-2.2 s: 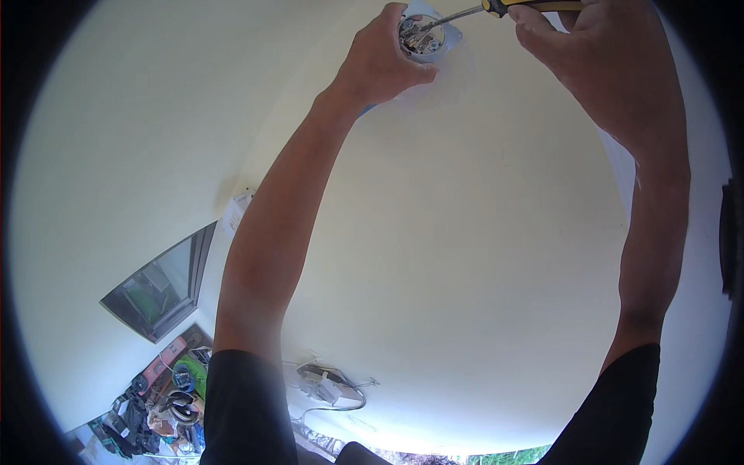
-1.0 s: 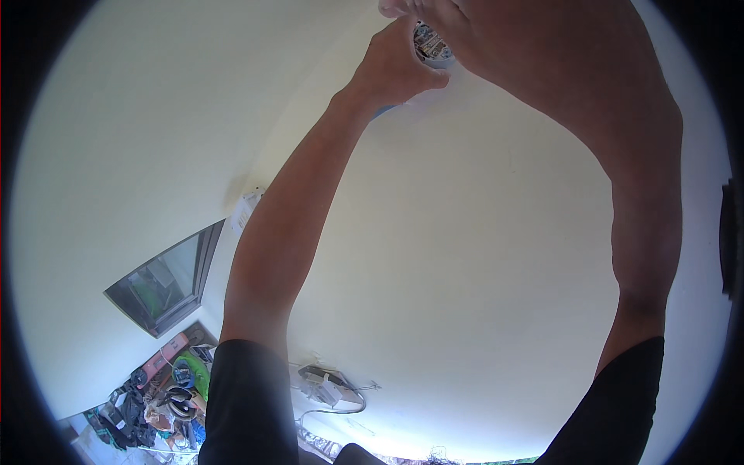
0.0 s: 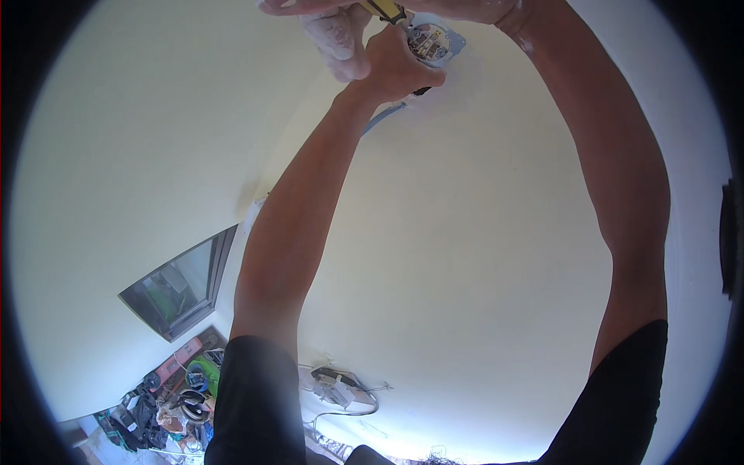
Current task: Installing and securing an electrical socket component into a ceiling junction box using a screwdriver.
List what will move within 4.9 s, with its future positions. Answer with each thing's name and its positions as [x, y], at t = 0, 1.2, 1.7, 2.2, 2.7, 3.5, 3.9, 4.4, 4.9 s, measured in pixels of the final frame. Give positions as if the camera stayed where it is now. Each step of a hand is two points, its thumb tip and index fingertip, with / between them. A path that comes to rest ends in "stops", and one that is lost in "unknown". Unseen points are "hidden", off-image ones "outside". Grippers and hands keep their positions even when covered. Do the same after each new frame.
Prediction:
yellow and black screwdriver: [388, 10] hidden [308, 5] [363, 13] [415, 28] [402, 348] [397, 386] [359, 409] [366, 411]
electrical socket with metal frame: [430, 42] [422, 59] [421, 46] [419, 67] [423, 44] [405, 44] [393, 42] [379, 40] [379, 40]
left hand: [433, 79]/[414, 51] [436, 74]/[427, 54] [435, 77]/[423, 50] [429, 80]/[423, 66] [431, 77]/[421, 48] [400, 87]/[370, 17] [251, 357]/[244, 349] [333, 305]/[310, 253] [445, 165]/[429, 92]
right hand: outside/[356, 15] outside outside outside outside unknown

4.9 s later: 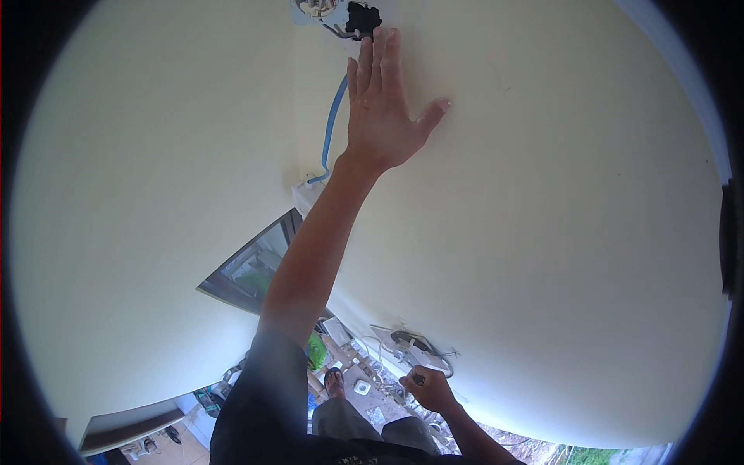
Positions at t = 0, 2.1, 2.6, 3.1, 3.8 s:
yellow and black screwdriver: [418, 380] hidden hidden [413, 104] [398, 71]

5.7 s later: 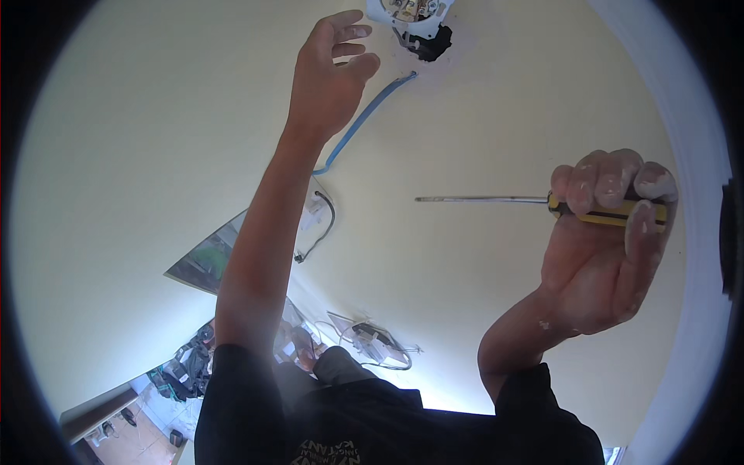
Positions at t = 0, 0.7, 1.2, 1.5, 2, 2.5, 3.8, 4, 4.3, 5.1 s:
yellow and black screwdriver: [556, 203] outside outside outside outside outside hidden hidden hidden hidden
electrical socket with metal frame: [409, 7] [418, 2] [421, 1] [429, 3] [423, 3] [416, 3] [410, 8] [409, 7] [417, 9] [428, 12]
left hand: [366, 53]/[355, 17] outside outside outside outside outside outside outside [433, 14]/outside [414, 11]/outside

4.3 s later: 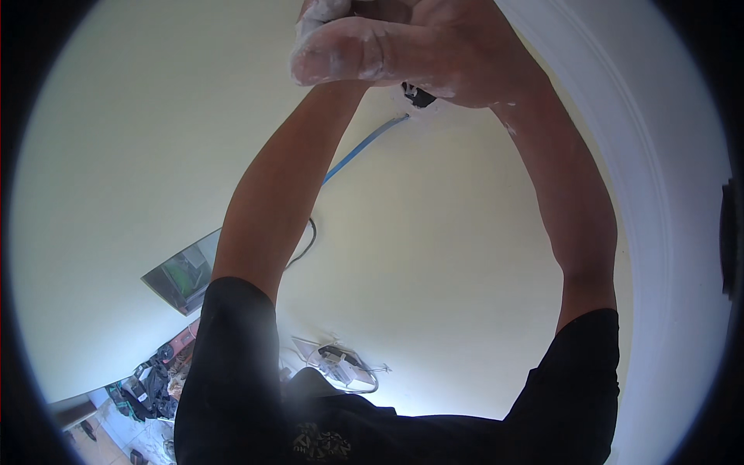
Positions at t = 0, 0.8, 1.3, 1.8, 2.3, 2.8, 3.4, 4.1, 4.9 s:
yellow and black screwdriver: hidden [433, 36] [417, 6] [428, 13] [493, 20] [542, 33] [459, 59] [475, 66] [471, 70]
electrical socket with metal frame: [422, 64] [426, 64] [426, 61] [425, 63] [427, 70] [416, 64] [420, 62] [440, 73] [441, 78]
left hand: [435, 70]/[442, 52] [415, 61]/[421, 43] [441, 44]/[441, 34] [432, 41]/[431, 36] [437, 43]/[442, 45] [421, 17]/[436, 42] [399, 94]/[393, 88] [398, 76]/[405, 75] [402, 80]/[409, 75]
right hand: [307, 29]/[361, 51] [426, 6]/outside outside outside outside unknown

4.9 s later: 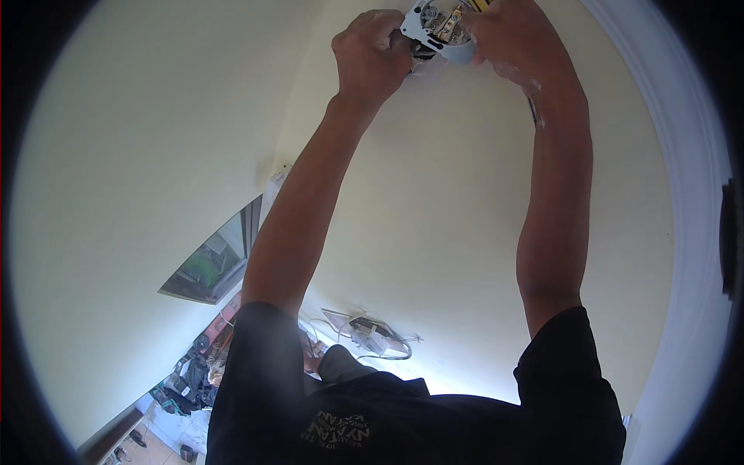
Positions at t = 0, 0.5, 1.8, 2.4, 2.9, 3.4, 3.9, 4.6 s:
yellow and black screwdriver: [484, 9] outside [501, 87] [496, 85] [509, 80] [514, 70] [510, 76] [456, 10]
electrical socket with metal frame: [445, 22] [448, 17] [435, 19] [430, 13] [437, 15] [441, 15] [442, 22] [425, 27]
left hand: [396, 29]/[404, 22] [413, 45]/[420, 34] [422, 55]/[418, 46] [435, 40]/[423, 36] [397, 27]/[395, 22] [400, 29]/[404, 13] [436, 31]/[424, 10] outside
right hand: [478, 12]/[487, 23] [462, 9]/[481, 10] outside/[467, 10] outside [459, 4]/[476, 6] [459, 8]/[457, 8] [453, 14]/[452, 20] [447, 26]/[454, 17]

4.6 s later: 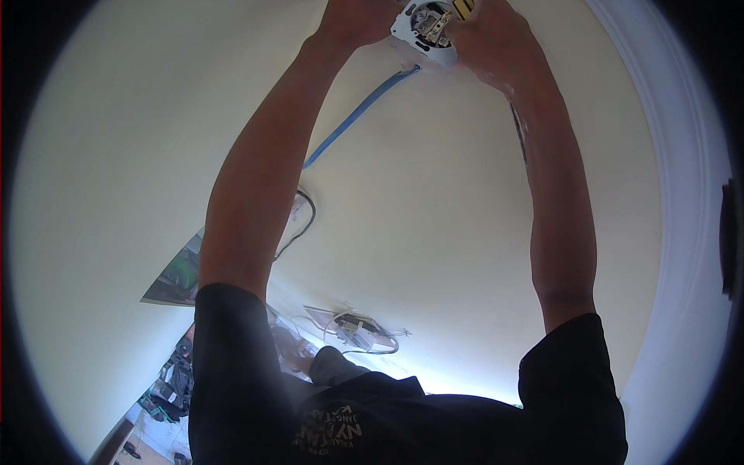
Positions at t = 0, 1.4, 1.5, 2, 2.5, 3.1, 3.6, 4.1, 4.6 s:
yellow and black screwdriver: [467, 12] [472, 240] [468, 239] [466, 241] [466, 248] [459, 247] [454, 250] [473, 159] [424, 106]
electrical socket with metal frame: [431, 26] [420, 25] [420, 27] [411, 20] [421, 32] [454, 43] [434, 36] [446, 41] [434, 42]
left hand: outside [430, 36]/outside [436, 36]/outside [424, 36]/outside outside [479, 11]/[450, 9] outside/[429, 10] [459, 8]/[427, 7] [451, 11]/[419, 7]
right hand: [458, 27]/[462, 18] [432, 236]/[431, 214] [431, 237]/[427, 215] [435, 244]/[423, 222] [434, 251]/[422, 229] [430, 251]/[417, 234] [425, 261]/[411, 235] [443, 140]/[441, 94] [409, 103]/[426, 58]

